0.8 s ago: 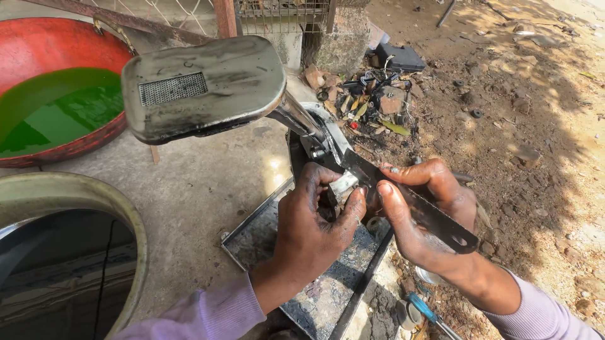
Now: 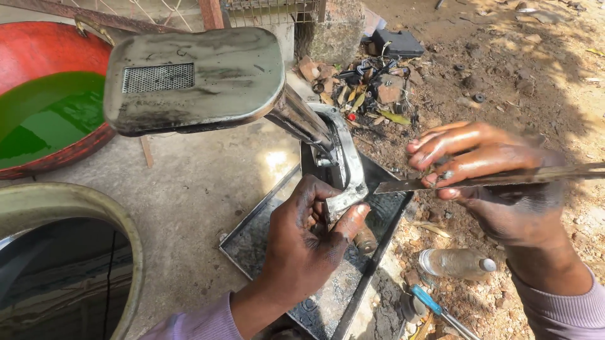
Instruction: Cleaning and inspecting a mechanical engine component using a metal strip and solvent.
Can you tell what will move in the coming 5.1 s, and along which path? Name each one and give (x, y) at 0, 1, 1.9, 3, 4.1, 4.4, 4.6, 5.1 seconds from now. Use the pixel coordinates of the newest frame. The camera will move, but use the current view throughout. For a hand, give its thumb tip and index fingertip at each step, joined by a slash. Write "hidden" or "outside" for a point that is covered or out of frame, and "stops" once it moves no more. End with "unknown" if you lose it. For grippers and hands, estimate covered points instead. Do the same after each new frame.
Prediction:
metal engine oil pump with pickup strainer: (317, 142) (429, 178) (421, 193) (380, 170) (357, 142) (323, 169) (319, 165) (318, 137)
flat dark metal strip: (492, 178) (477, 284) (564, 118) (493, 152) (392, 189) hidden hidden hidden
small black oily rag: hidden hidden hidden hidden (339, 258) (339, 258) (339, 253) (384, 204)
left hand: (361, 212)/(339, 208) (356, 234)/(360, 207) (383, 266)/(365, 218) (370, 240)/(355, 215) (345, 204)/(322, 171) (325, 189)/(317, 162) (324, 184)/(312, 163) (311, 189)/(289, 153)
right hand: (443, 195)/(441, 178) (408, 254)/(401, 232) (491, 137)/(514, 126) (465, 148)/(456, 185) (385, 194)/(391, 202) (348, 266)/(354, 257) (321, 293)/(309, 279) (375, 230)/(373, 214)

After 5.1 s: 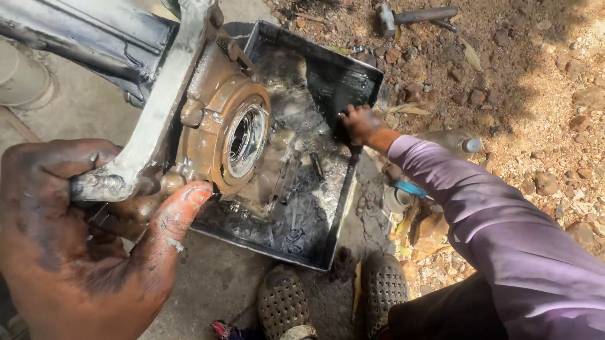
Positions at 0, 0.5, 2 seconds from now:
metal engine oil pump with pickup strainer: (165, 90) (168, 83) (142, 88)
small black oily rag: (344, 129) (298, 10) hidden
left hand: (194, 189)/(111, 149) (206, 191)/(142, 152) (221, 204)/(150, 174)
right hand: (350, 138)/(345, 120) (323, 19)/(318, 5) (294, 120)/(186, 97)

